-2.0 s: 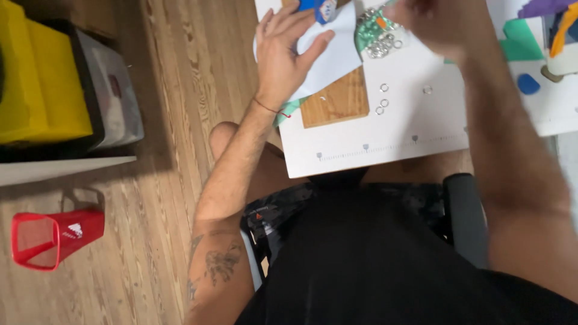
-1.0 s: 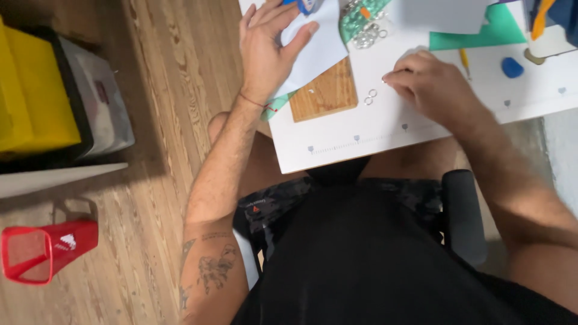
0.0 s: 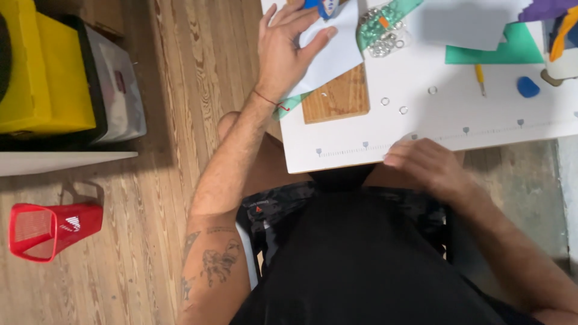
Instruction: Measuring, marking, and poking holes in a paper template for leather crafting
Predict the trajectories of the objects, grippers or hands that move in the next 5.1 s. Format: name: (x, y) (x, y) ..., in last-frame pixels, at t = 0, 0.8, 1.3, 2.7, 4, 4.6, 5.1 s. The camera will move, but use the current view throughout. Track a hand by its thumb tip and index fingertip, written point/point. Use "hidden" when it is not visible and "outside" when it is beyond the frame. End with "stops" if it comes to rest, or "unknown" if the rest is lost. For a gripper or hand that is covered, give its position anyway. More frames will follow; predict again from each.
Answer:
white paper template: (329, 52) (312, 58) (312, 61) (322, 59) (322, 56) (320, 61) (317, 63)
small metal washer ring: (387, 157) (315, 20) (320, 21) (349, 96) (326, 21) (325, 23) hidden
right hand: (396, 159)/(388, 154) (328, 27)/(322, 22) (328, 24)/(332, 30) (354, 99)/(357, 101) (328, 19)/(331, 22) (332, 23)/(333, 23) (332, 28)/(336, 28)

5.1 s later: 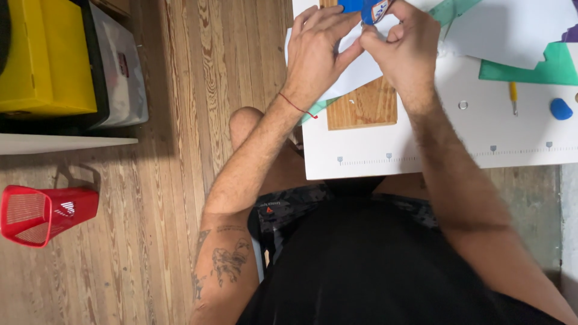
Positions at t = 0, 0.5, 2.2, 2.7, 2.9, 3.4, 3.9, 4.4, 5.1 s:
white paper template: (352, 69) (358, 65) (355, 69) (351, 76) (348, 75) (349, 69) (346, 67) (347, 50) (346, 67)
press lever with blue grip: hidden hidden hidden hidden hidden (488, 33) (491, 7) hidden hidden
left hand: (368, 39)/(365, 17) (368, 37)/(364, 23) (371, 41)/(358, 32) (364, 44)/(352, 34) (363, 44)/(352, 22) (363, 40)/(355, 22) (361, 38)/(352, 21) (361, 55)/outside (306, 56)/(286, 37)
right hand: (371, 32)/(377, 32) (371, 33)/(367, 26) unknown

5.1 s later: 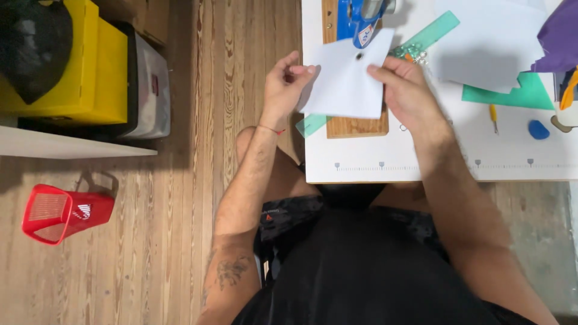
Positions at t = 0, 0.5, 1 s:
white paper template: (345, 79) (366, 151) (374, 174)
left hand: (312, 69)/(297, 56) (372, 147)/(366, 91) (372, 177)/(373, 129)
right hand: (371, 69)/(363, 57) (397, 134)/(381, 114) (380, 155)/(383, 149)

